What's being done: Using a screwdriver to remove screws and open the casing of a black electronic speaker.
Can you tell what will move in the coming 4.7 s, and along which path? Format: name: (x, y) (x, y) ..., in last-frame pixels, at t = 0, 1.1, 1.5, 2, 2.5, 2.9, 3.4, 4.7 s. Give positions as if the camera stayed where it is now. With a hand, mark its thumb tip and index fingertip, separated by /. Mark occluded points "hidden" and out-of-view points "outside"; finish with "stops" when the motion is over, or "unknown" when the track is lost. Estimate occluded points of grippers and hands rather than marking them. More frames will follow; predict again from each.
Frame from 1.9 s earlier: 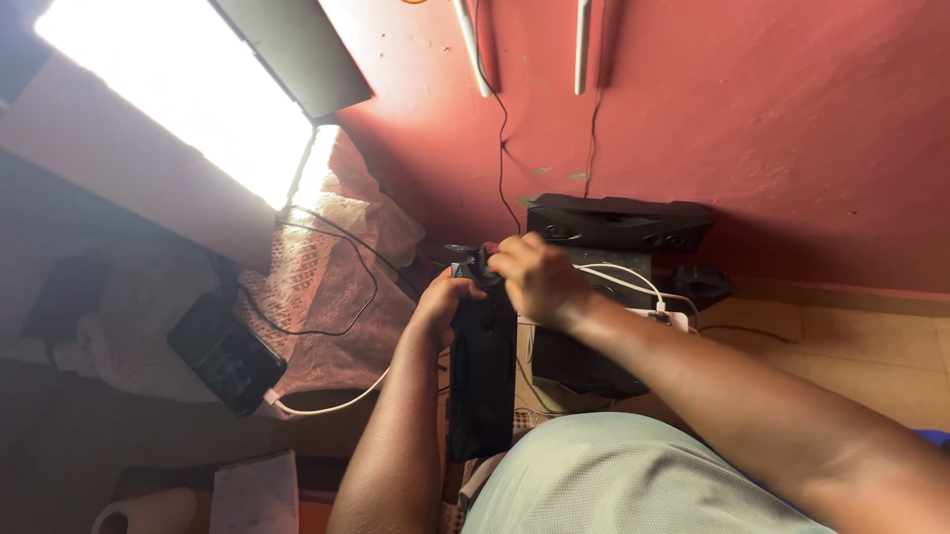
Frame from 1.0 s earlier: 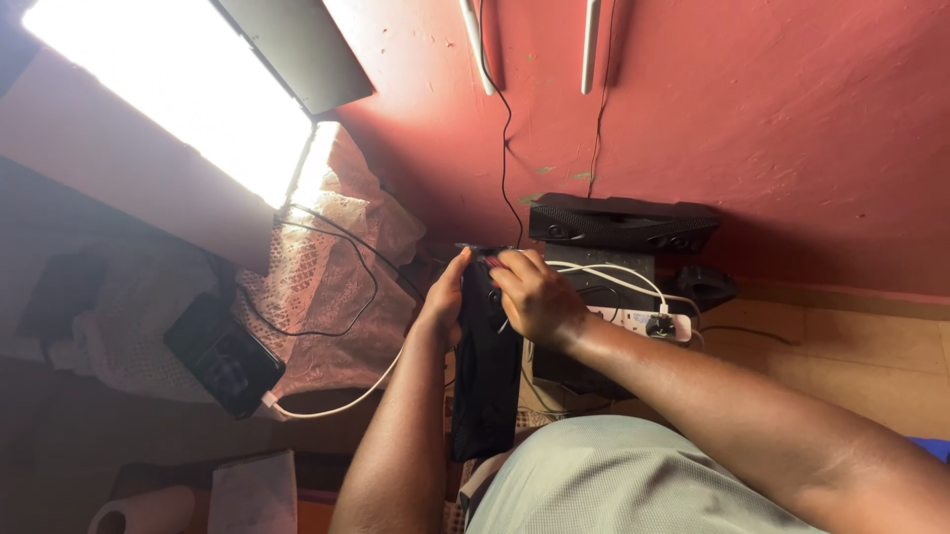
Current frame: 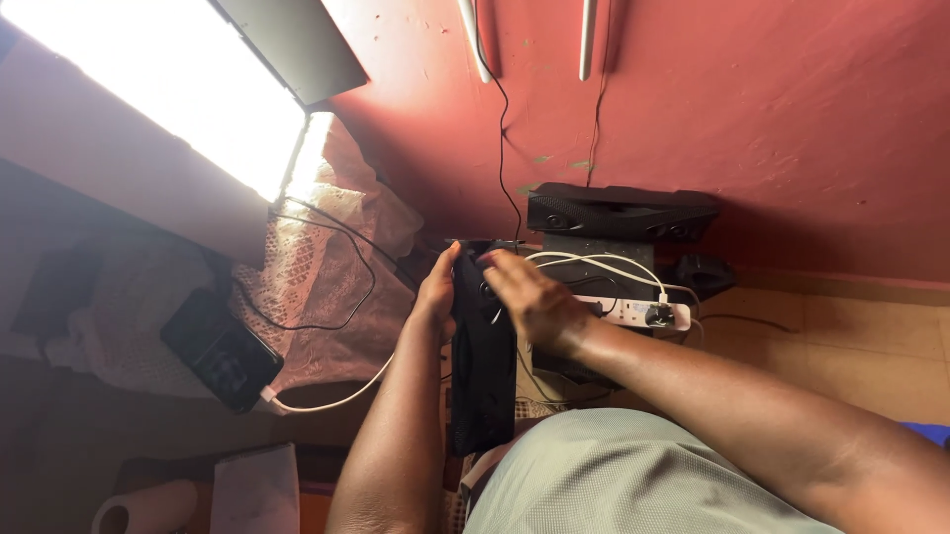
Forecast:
small red and black cloth: (485, 260) (510, 253) (474, 288) (484, 289) (471, 295) (473, 288) (474, 275) (504, 275)
left hand: (454, 245)/(484, 255) (443, 248)/(472, 256) (449, 247)/(472, 261) (445, 249)/(473, 264) (444, 252)/(471, 268) (446, 251)/(472, 267) (452, 246)/(479, 262) (453, 246)/(479, 259)
right hand: (514, 295)/(492, 268) (531, 285)/(516, 271) (494, 308)/(476, 296) (498, 321)/(481, 308) (488, 314)/(472, 304) (484, 319)/(469, 307) (495, 291)/(480, 281) (507, 305)/(499, 294)

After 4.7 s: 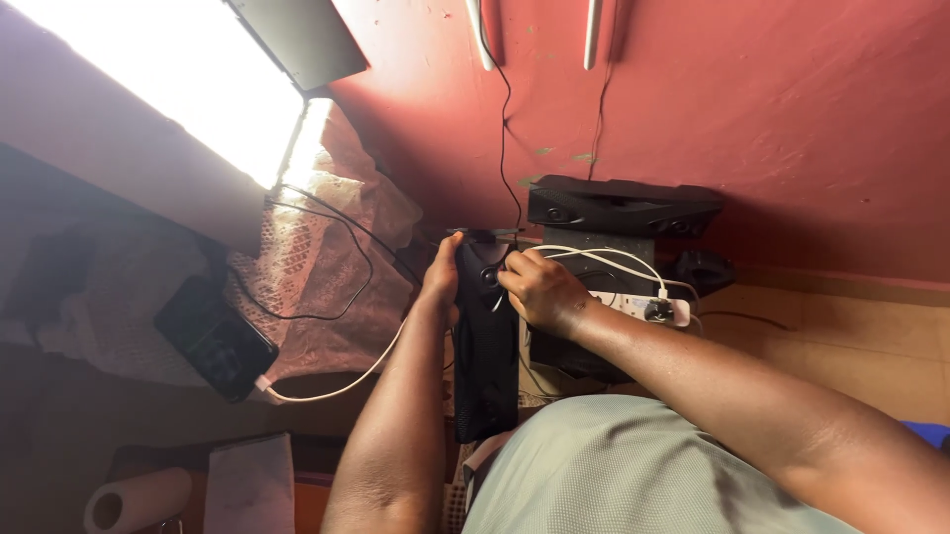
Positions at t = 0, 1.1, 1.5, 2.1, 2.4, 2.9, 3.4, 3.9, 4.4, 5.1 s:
small red and black cloth: (506, 264) (507, 262) (476, 258) (525, 252) (470, 254) (478, 261) (479, 257) (471, 256) (522, 259) (482, 252)
right hand: (508, 294)/(501, 283) (522, 277)/(509, 271) (501, 289)/(476, 273) (536, 273)/(523, 258) (494, 294)/(469, 274) (501, 293)/(476, 276) (498, 295)/(475, 277) (494, 283)/(472, 271) (537, 287)/(523, 284) (504, 290)/(482, 275)

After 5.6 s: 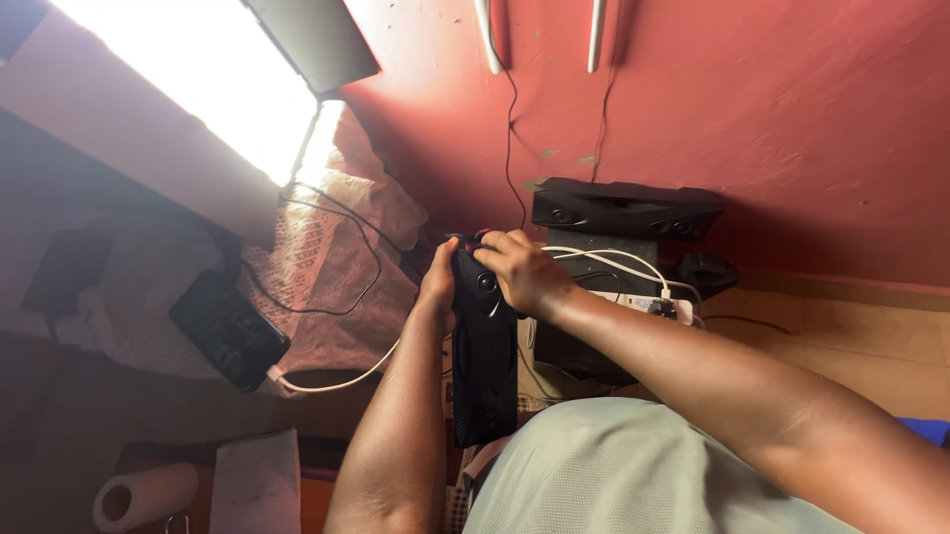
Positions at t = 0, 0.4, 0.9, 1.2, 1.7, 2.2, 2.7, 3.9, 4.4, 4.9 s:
small red and black cloth: (479, 240) (468, 254) (468, 245) (476, 244) (500, 244) (519, 227) (494, 257) (480, 238) stops
right hand: (499, 273)/(475, 259) (486, 298)/(461, 279) (487, 285)/(460, 267) (477, 276)/(476, 250) (490, 276)/(506, 268) (511, 243)/(526, 225) (493, 283)/(495, 275) (499, 263)/(473, 244) (489, 263)/(470, 251) (482, 258)/(470, 245)

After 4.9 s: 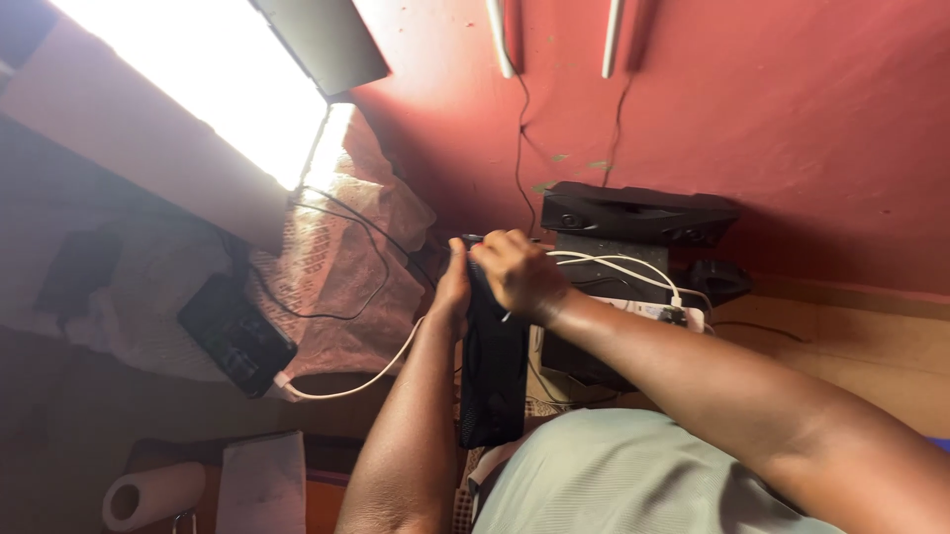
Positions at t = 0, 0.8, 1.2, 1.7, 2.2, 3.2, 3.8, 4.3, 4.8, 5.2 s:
small red and black cloth: (481, 245) (527, 245) (490, 250) (519, 252) (523, 242) (525, 266) (540, 281) (544, 270) (538, 254) (525, 266)
left hand: (459, 240)/(489, 259) (456, 238)/(477, 253) (458, 241)/(481, 264) (440, 245)/(471, 259) (453, 242)/(482, 261) (467, 238)/(501, 252) (464, 244)/(496, 257) (471, 243)/(498, 254) (463, 240)/(498, 253) (459, 241)/(493, 254)
right hand: (488, 266)/(476, 252) (482, 267)/(465, 244) (494, 289)/(477, 271) (537, 265)/(524, 262) (483, 299)/(469, 271) (518, 288)/(523, 256) (539, 268)/(536, 253) (539, 264)/(532, 248) (534, 274)/(528, 251) (529, 290)/(514, 266)

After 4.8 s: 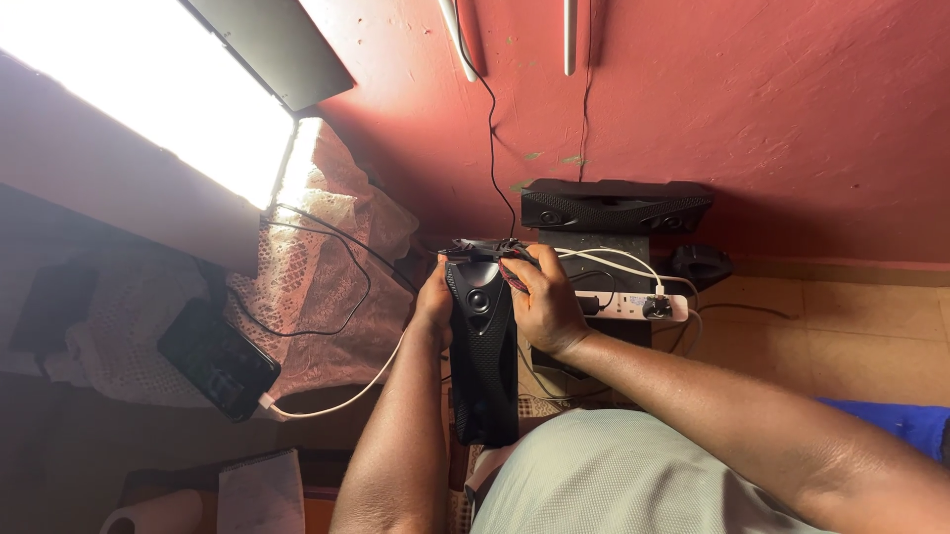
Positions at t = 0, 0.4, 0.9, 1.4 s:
small red and black cloth: (517, 263) (504, 276) (495, 283) (475, 282)
right hand: (514, 283)/(506, 261) (510, 299)/(494, 278) (491, 311)/(490, 291) (487, 297)/(474, 279)

